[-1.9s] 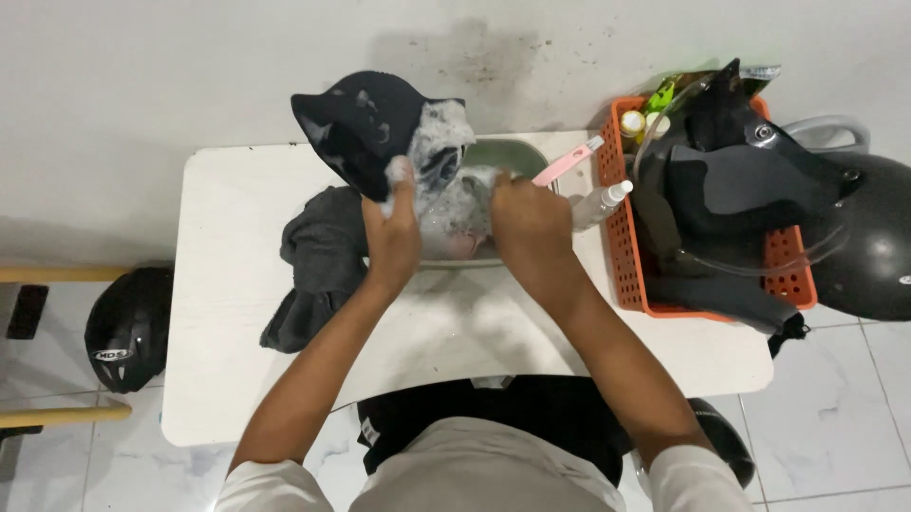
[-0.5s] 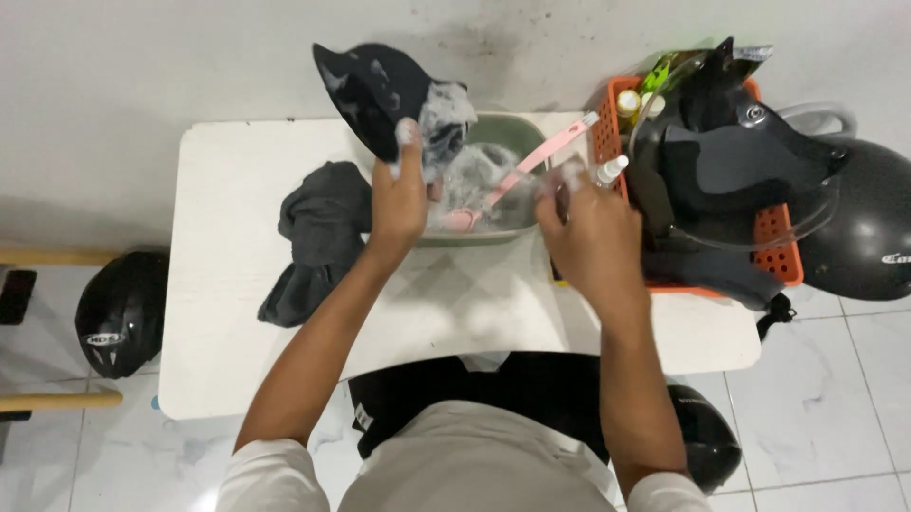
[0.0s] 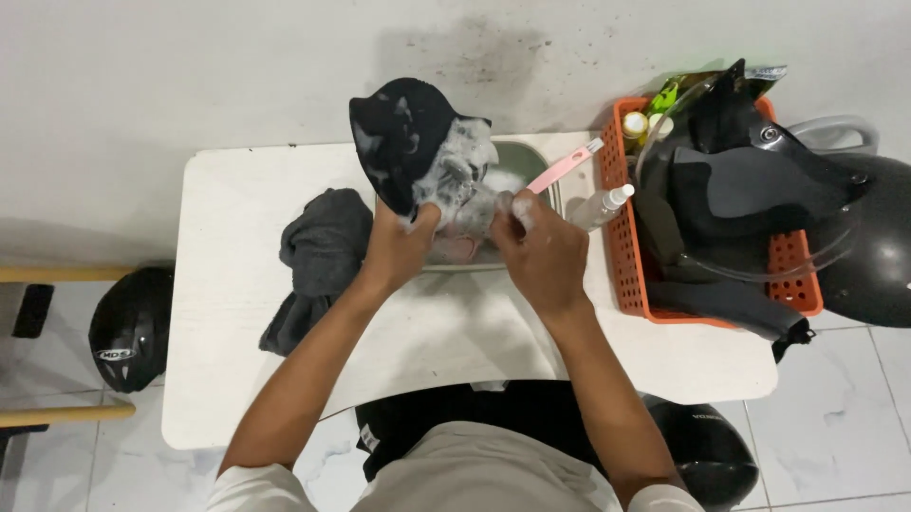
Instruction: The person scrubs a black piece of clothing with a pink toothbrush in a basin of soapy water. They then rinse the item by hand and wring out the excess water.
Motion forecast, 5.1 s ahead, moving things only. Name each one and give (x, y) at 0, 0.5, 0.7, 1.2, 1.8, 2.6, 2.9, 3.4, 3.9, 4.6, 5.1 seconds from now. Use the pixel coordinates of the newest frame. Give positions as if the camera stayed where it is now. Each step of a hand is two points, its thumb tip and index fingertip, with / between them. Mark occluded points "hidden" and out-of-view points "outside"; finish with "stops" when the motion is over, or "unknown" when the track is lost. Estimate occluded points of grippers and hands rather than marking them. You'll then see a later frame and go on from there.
black fabric helmet liner: (420, 149) (422, 153) (435, 155) (426, 154) (403, 147) (412, 147) (412, 148) (400, 134) (371, 139) (408, 155) (407, 160)
small soapy toothbrush: (481, 192) (485, 201) (482, 214) (490, 206) (480, 210) (493, 179) (495, 185) (528, 196) (509, 210) (481, 231) (499, 200)
left hand: (431, 209)/(439, 194) (426, 206)/(436, 201) (431, 215)/(439, 223) (427, 209)/(427, 232) (415, 201)/(426, 210) (424, 198)/(425, 220) (425, 195)/(430, 211) (415, 181)/(416, 193) (397, 184)/(399, 194) (439, 202)/(422, 207) (435, 207)/(427, 205)
right hand: (501, 206)/(513, 226) (504, 216)/(518, 228) (495, 233)/(511, 244) (509, 231)/(523, 239) (495, 230)/(508, 242) (503, 203)/(516, 207) (501, 208)/(513, 211) (546, 213)/(561, 218) (473, 214)/(481, 206) (495, 239)/(504, 237) (507, 211)/(516, 206)

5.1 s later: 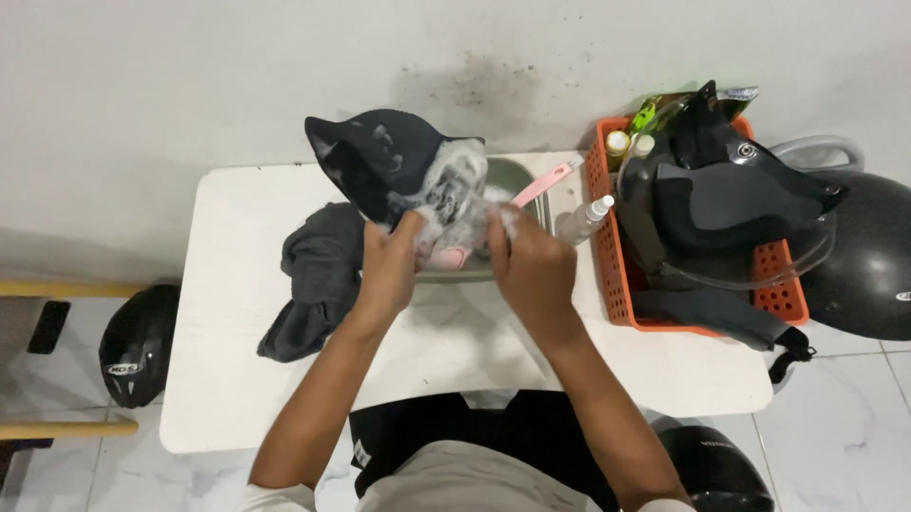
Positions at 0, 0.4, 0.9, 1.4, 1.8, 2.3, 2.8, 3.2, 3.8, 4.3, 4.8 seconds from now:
black fabric helmet liner: (399, 171) (396, 177) (420, 177) (391, 170) (399, 170) (389, 155) (394, 155) (381, 161) (389, 167) (390, 160) (393, 176)
small soapy toothbrush: (481, 205) (451, 242) (487, 200) (450, 237) (463, 210) (462, 206) (462, 201) (480, 208) (457, 215) (470, 208) (479, 208)
left hand: (424, 214)/(418, 214) (425, 213)/(421, 222) (438, 228)/(442, 228) (414, 211)/(420, 223) (415, 230)/(418, 244) (404, 202)/(414, 224) (414, 192)/(423, 231) (428, 191)/(428, 193) (417, 212)/(418, 227) (416, 197)/(432, 215) (422, 228)/(428, 259)
right hand: (488, 215)/(498, 212) (462, 254)/(471, 244) (493, 215)/(498, 208) (458, 252)/(465, 245) (466, 225)/(473, 220) (483, 224)/(487, 227) (470, 245)/(480, 228) (496, 224)/(500, 225) (466, 220)/(471, 215) (483, 213)/(497, 220) (493, 217)/(494, 214)

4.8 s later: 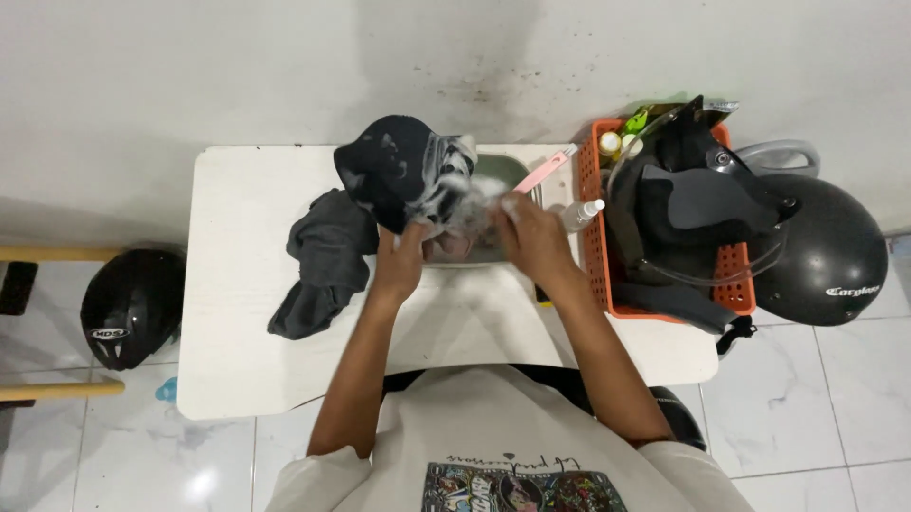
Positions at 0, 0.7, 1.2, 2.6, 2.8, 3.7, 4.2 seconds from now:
black fabric helmet liner: (404, 172) (390, 163) (401, 153) (410, 139) (405, 133) (407, 158) (376, 161)
small soapy toothbrush: (481, 202) (485, 177) (477, 195) (460, 203) (458, 192) (487, 198) (503, 202)
left hand: (430, 222)/(435, 250) (419, 202)/(418, 190) (438, 183)/(423, 179) (424, 193)/(439, 209) (424, 181)/(436, 180) (416, 196)/(413, 244) (401, 192)/(389, 168)
right hand: (493, 211)/(494, 208) (493, 187)/(504, 193) (489, 208)/(493, 206) (468, 212)/(473, 202) (477, 193)/(480, 186) (470, 213)/(471, 217) (516, 216)/(527, 217)

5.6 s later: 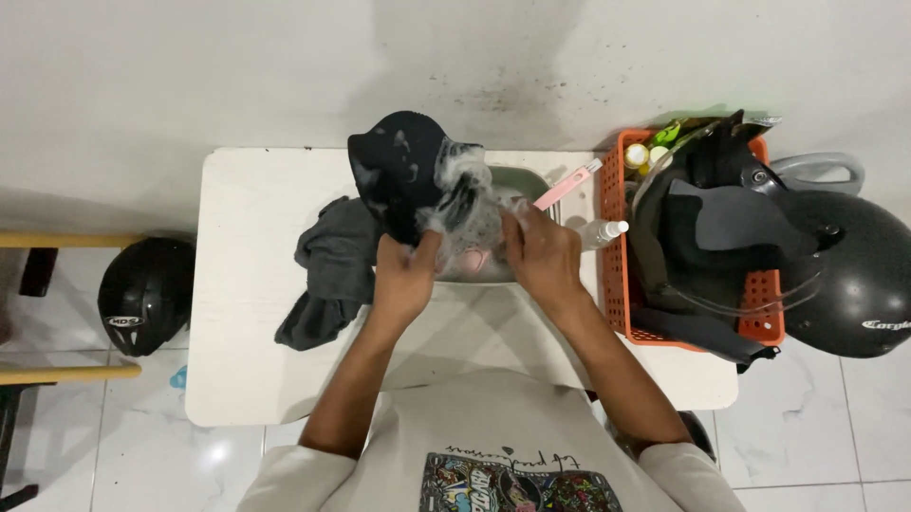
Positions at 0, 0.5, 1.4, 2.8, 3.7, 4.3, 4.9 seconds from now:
black fabric helmet liner: (413, 175) (414, 170) (373, 166) (417, 179) (415, 186) (388, 178) (393, 183)
small soapy toothbrush: (495, 203) (487, 225) (493, 214) (499, 214) (469, 238) (466, 240) (487, 221)
left hand: (429, 236)/(445, 244) (430, 227)/(445, 255) (411, 202)/(401, 209) (459, 215)/(430, 195) (423, 244)/(423, 230) (421, 235)/(403, 229) (421, 234)/(403, 225)
right hand: (509, 216)/(513, 219) (495, 244)/(508, 244) (514, 231)/(523, 237) (509, 228)/(508, 216) (487, 251)/(488, 245) (479, 256)/(483, 249) (495, 231)/(499, 231)

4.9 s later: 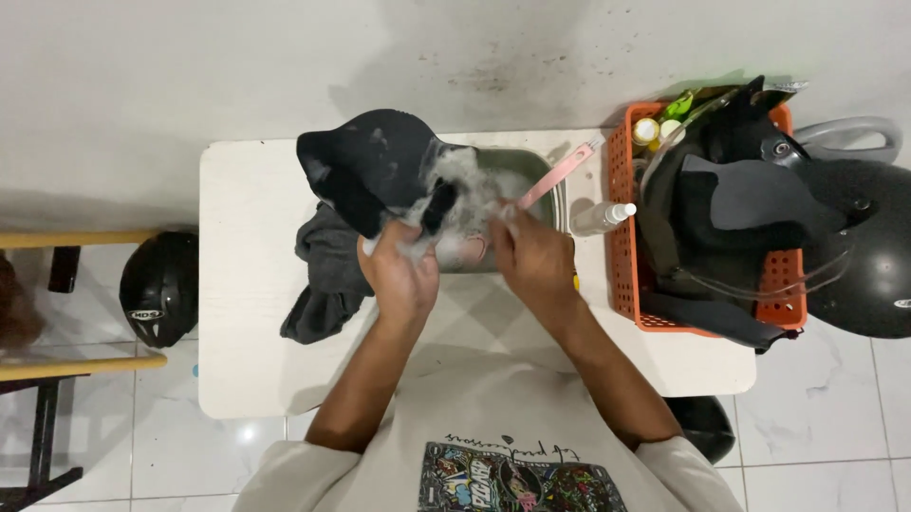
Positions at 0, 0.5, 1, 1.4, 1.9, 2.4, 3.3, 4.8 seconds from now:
black fabric helmet liner: (387, 174) (385, 174) (395, 174) (397, 168) (394, 160) (394, 162) (358, 154) (397, 169)
small soapy toothbrush: (487, 210) (477, 212) (453, 232) (479, 206) (478, 214) (465, 220) hidden (495, 211)
left hand: (418, 226)/(399, 217) (421, 229)/(400, 217) (425, 234)/(406, 226) (427, 226)/(406, 221) (433, 217)/(406, 209) (430, 221)/(404, 204) (364, 185)/(364, 164) (420, 219)/(384, 224)
right hand: (496, 221)/(499, 221) (487, 222)/(492, 214) (468, 246)/(471, 237) (477, 244)/(479, 237) (490, 229)/(498, 227) (483, 241)/(485, 231) (482, 207)/(486, 210) (507, 226)/(508, 230)

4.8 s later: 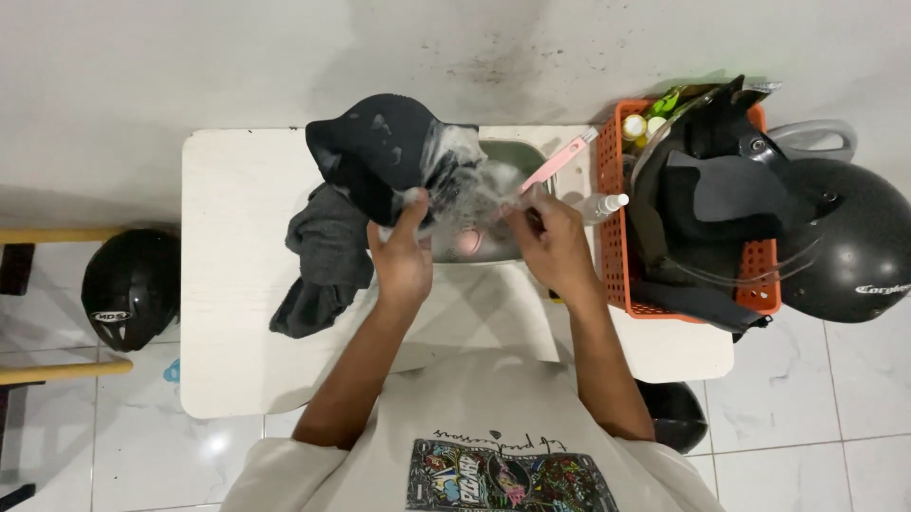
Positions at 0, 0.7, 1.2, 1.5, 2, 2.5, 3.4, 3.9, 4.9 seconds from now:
black fabric helmet liner: (393, 156) (403, 146) (409, 159) (400, 158) (392, 166) (386, 163) (398, 160) (423, 143) (434, 150)
small soapy toothbrush: (495, 196) (502, 192) (499, 186) (490, 194) (487, 195) (494, 191) (503, 188) (519, 162) (485, 221)
left hand: (418, 206)/(378, 213) (423, 203)/(395, 195) (423, 207)/(390, 216) (411, 212)/(386, 201) (397, 209)/(392, 191) (400, 203)/(397, 187) (415, 191)/(407, 171) (451, 184)/(439, 180) (464, 192)/(455, 197)
right hand: (507, 211)/(509, 215) (512, 212)/(529, 207) (512, 193)/(512, 204) (493, 206)/(501, 214) (495, 207)/(499, 210) (505, 206)/(508, 210) (512, 207)/(520, 214) (488, 189)/(500, 225) (511, 238)/(517, 237)

